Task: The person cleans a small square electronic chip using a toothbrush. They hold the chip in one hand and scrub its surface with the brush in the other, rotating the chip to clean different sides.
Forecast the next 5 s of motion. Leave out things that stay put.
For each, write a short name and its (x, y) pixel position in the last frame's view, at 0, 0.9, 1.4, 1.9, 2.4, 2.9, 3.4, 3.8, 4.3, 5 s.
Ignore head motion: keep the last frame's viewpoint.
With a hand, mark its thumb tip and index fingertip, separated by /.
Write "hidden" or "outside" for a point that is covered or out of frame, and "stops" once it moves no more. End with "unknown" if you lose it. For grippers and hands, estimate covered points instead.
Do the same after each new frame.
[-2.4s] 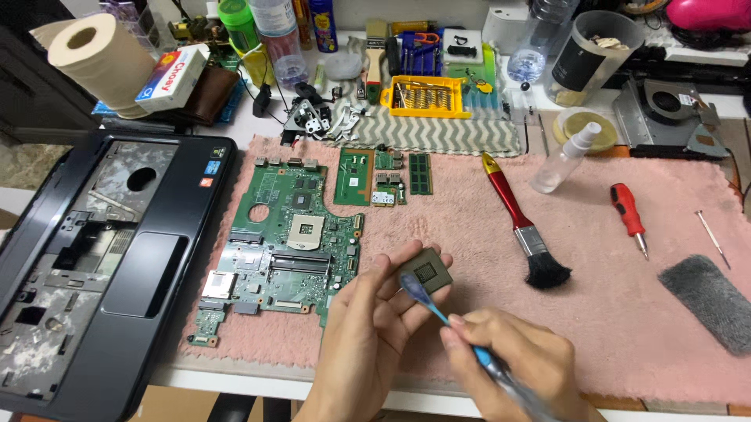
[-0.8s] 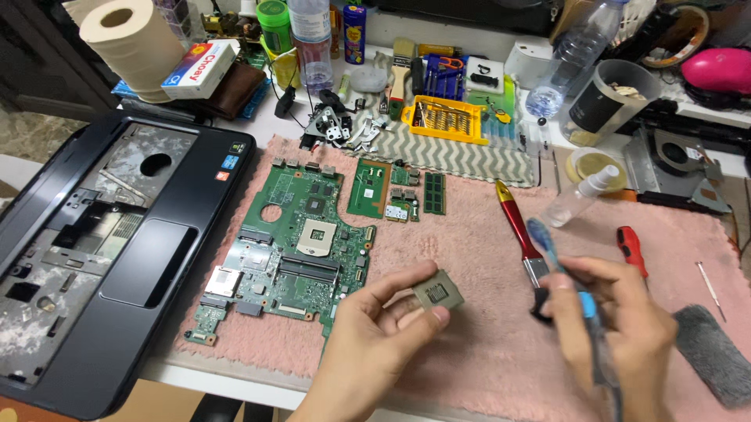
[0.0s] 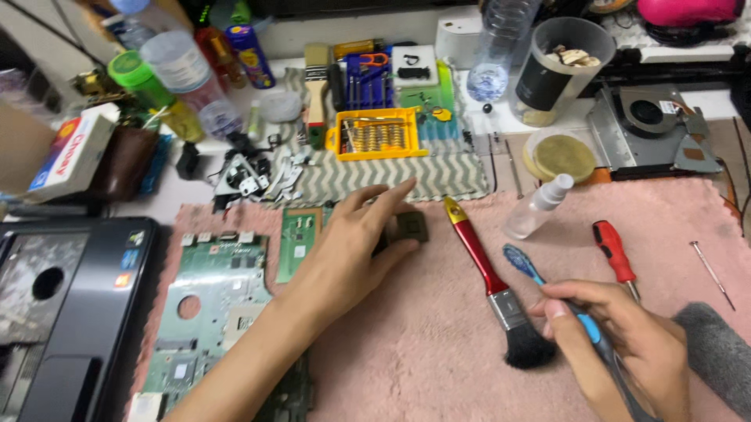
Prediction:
small square processor chip: (408, 227) (495, 299) (506, 306) (486, 290) (427, 223) (421, 220) (415, 224) stops
blue and silver toothbrush: (590, 331) (588, 380) (595, 402) (613, 408) (640, 375) (635, 371) (691, 392) (712, 353) (684, 277) (684, 277)
left hand: (412, 245)/(412, 180) (471, 316)/(509, 303) (504, 333)/(509, 274) (487, 321)/(489, 259) (419, 253)/(419, 169) (375, 241)/(425, 163) (376, 252)/(425, 188) (355, 307)/(381, 260) (306, 340)/(309, 298) (252, 312)/(256, 290)
right hand: (551, 302)/(546, 289) (549, 357)/(559, 317) (543, 353)/(532, 346) (546, 362)/(528, 345) (586, 318)/(574, 291) (571, 315)/(562, 287) (653, 336)/(637, 294) (734, 335)/(692, 298) (540, 238)/(598, 151) (433, 212)/(426, 203)

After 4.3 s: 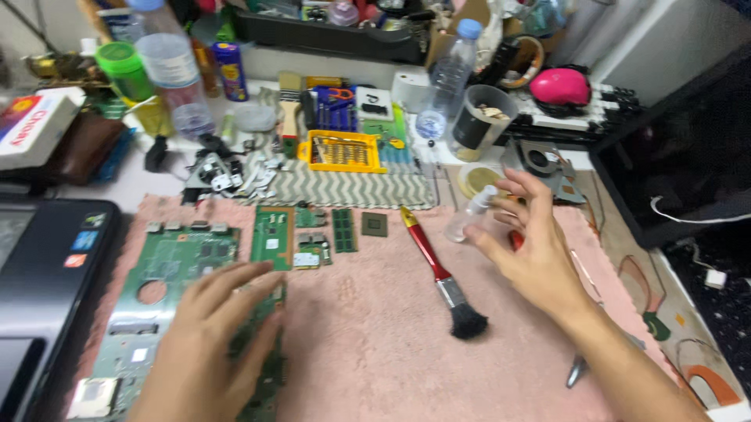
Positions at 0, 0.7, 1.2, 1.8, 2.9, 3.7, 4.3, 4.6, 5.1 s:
small clear spray bottle: (469, 215) hidden hidden hidden hidden (294, 244) (419, 236) (479, 227) (480, 219)
left hand: (277, 318)/(284, 277) (224, 291)/(230, 270) (212, 277)/(221, 264) (209, 277)/(218, 263) (197, 271)/(201, 260) (134, 258)/(135, 245) (174, 264)/(181, 248) (275, 301)/(275, 274) (347, 236)/(385, 189)
right hand: (472, 235)/(509, 172) (392, 213)/(386, 205) (388, 213)/(380, 203) (369, 203)/(362, 197) (288, 209)/(279, 204) (292, 251)/(274, 234) (418, 213)/(431, 193) (482, 212)/(502, 196) (550, 226)/(573, 203)

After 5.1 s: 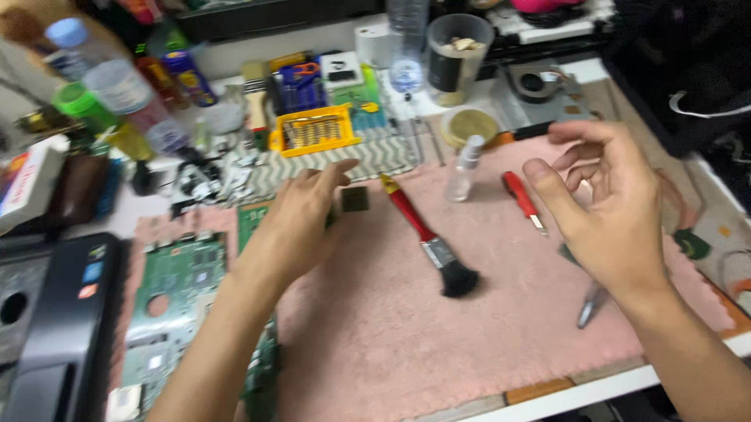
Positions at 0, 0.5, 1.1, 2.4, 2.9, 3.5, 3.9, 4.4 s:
small square processor chip: (354, 199) (354, 197) (413, 290) (387, 326) (340, 327) (338, 332) (348, 331) (347, 329)
blue and silver toothbrush: (594, 295) (594, 295) (647, 286) (486, 335) (492, 366) (473, 389) (479, 377) (477, 402)
left hand: (329, 220)/(355, 164) (352, 212)/(361, 151) (414, 323)/(372, 225) (369, 373)/(367, 304) (323, 359)/(341, 292) (326, 368)/(342, 301) (334, 364)/(351, 299) (332, 362)/(349, 297)
right hand: (533, 165)/(556, 132) (634, 246)/(594, 229) (599, 265)/(624, 288) (417, 312)/(412, 333) (419, 355)/(408, 312) (407, 370)/(389, 349) (408, 364)/(390, 344) (403, 383)/(380, 363)

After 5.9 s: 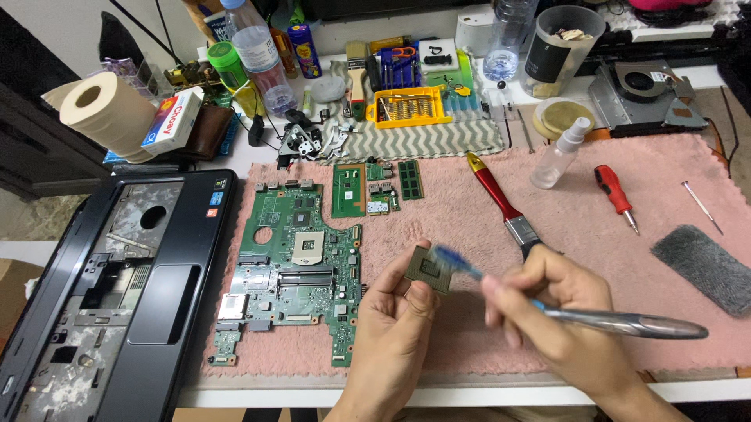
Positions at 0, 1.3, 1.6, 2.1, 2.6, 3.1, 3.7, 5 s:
small square processor chip: (429, 268) (461, 285) (455, 283) (447, 281) (445, 285) (444, 281) (444, 279) (435, 274)
blue and silver toothbrush: (557, 314) (570, 319) (546, 330) (550, 325) (552, 318) (552, 321) (554, 306) (560, 298)
left hand: (425, 290)/(425, 247) (452, 307)/(453, 261) (449, 299)/(453, 266) (442, 295)/(448, 260) (439, 298)/(446, 260) (439, 299)/(445, 253) (438, 299)/(443, 252) (428, 292)/(431, 249)
right hand: (487, 285)/(515, 305) (502, 287)/(531, 309) (484, 297)/(521, 324) (478, 299)/(504, 319) (481, 298)/(510, 318) (480, 301)/(509, 320) (485, 300)/(519, 315) (488, 277)/(513, 293)

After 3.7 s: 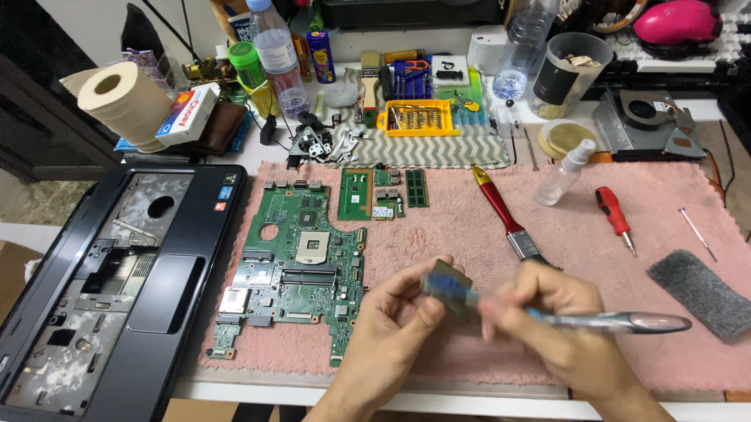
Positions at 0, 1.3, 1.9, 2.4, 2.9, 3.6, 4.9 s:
small square processor chip: (447, 286) (438, 281) (433, 283) (431, 279) (428, 278) (430, 278) (436, 281)
blue and silver toothbrush: (554, 319) (560, 312) (556, 342) (552, 342) (553, 347) (556, 352) (559, 318)
left hand: (441, 305)/(447, 260) (431, 298)/(435, 256) (430, 302)/(431, 258) (426, 297)/(430, 254) (421, 301)/(424, 253) (419, 299)/(427, 253) (425, 301)/(432, 257)
right hand: (486, 309)/(519, 326) (490, 288)/(514, 305) (483, 323)/(522, 334) (482, 324)/(523, 333) (482, 330)/(525, 339) (489, 325)/(524, 347) (506, 293)/(531, 312)

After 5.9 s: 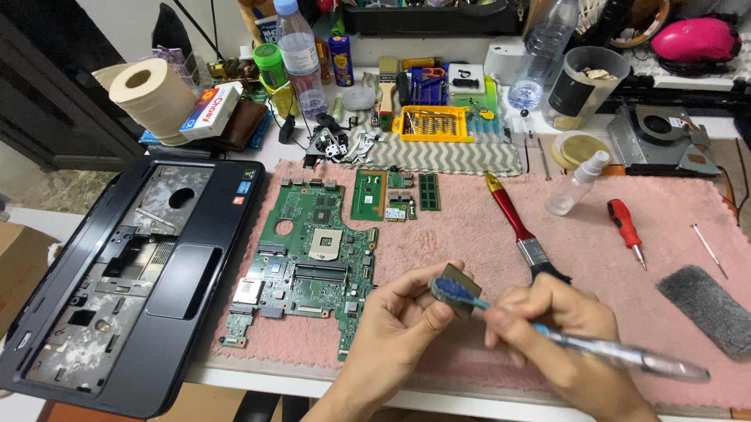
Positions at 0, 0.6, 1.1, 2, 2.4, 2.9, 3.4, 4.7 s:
small square processor chip: (458, 288) (455, 289) (451, 287) (455, 286) (457, 283) (460, 278) (462, 275) (451, 271)
blue and silver toothbrush: (561, 338) (559, 323) (554, 325) (552, 340) (562, 308) (564, 312) (577, 308) (578, 345)
left hand: (450, 310)/(455, 269) (448, 306)/(454, 269) (447, 303)/(451, 266) (450, 305)/(452, 266) (450, 300)/(450, 261) (454, 295)/(457, 255) (456, 296)/(457, 252) (444, 289)/(451, 249)
right hand: (494, 318)/(527, 334) (496, 292)/(512, 310) (491, 304)/(509, 321) (488, 316)/(523, 333) (499, 285)/(523, 303) (502, 284)/(526, 302) (512, 280)/(537, 298) (519, 319)/(545, 336)

